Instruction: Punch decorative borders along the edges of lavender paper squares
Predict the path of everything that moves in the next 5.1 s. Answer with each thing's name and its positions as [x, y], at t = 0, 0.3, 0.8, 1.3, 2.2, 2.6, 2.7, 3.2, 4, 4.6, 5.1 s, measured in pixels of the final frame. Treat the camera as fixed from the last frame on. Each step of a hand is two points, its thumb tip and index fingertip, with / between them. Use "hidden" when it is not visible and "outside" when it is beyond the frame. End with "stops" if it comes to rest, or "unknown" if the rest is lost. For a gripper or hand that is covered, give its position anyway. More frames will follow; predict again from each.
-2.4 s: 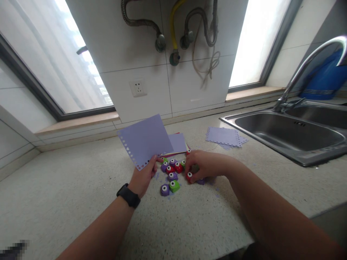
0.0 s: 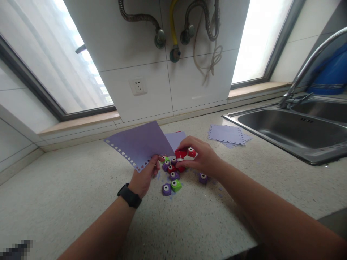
lavender paper square with punched edges: [141, 144] [141, 146] [141, 146] [142, 148] [155, 146] [159, 152] stops
red craft punch: [181, 155] [181, 155] [180, 155] [180, 155] [187, 143] [187, 147] stops
left hand: [157, 154]/[163, 161] [157, 154]/[163, 161] [157, 154]/[162, 162] [159, 156]/[164, 163] [152, 153]/[136, 141] [155, 156]/[134, 139] [156, 157]/[146, 143] [153, 156]/[156, 150] [154, 155]/[156, 152] [155, 157]/[156, 153] [155, 157]/[157, 154]
right hand: [175, 165]/[179, 152] [175, 166]/[180, 152] [175, 166]/[179, 152] [175, 165]/[178, 150] [183, 152]/[184, 140] [184, 154]/[181, 146] [184, 155]/[181, 147] [183, 157]/[182, 144] stops

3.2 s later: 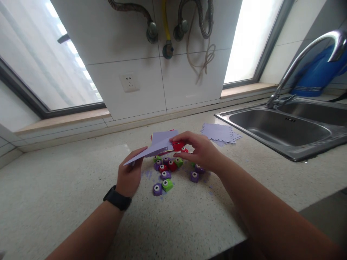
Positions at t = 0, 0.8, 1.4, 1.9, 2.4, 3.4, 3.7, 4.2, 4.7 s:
lavender paper square with punched edges: [149, 152] [149, 151] [149, 152] [150, 152] [155, 159] [159, 163] stops
left hand: [143, 155]/[147, 149] [144, 154]/[147, 151] [145, 156]/[147, 152] [146, 156]/[148, 153] [151, 159]/[149, 156] [155, 161]/[153, 162] stops
right hand: [174, 156]/[173, 143] [174, 155]/[175, 141] [173, 156]/[174, 142] [174, 155]/[175, 141] [177, 141]/[175, 141] [178, 140]/[179, 144] stops

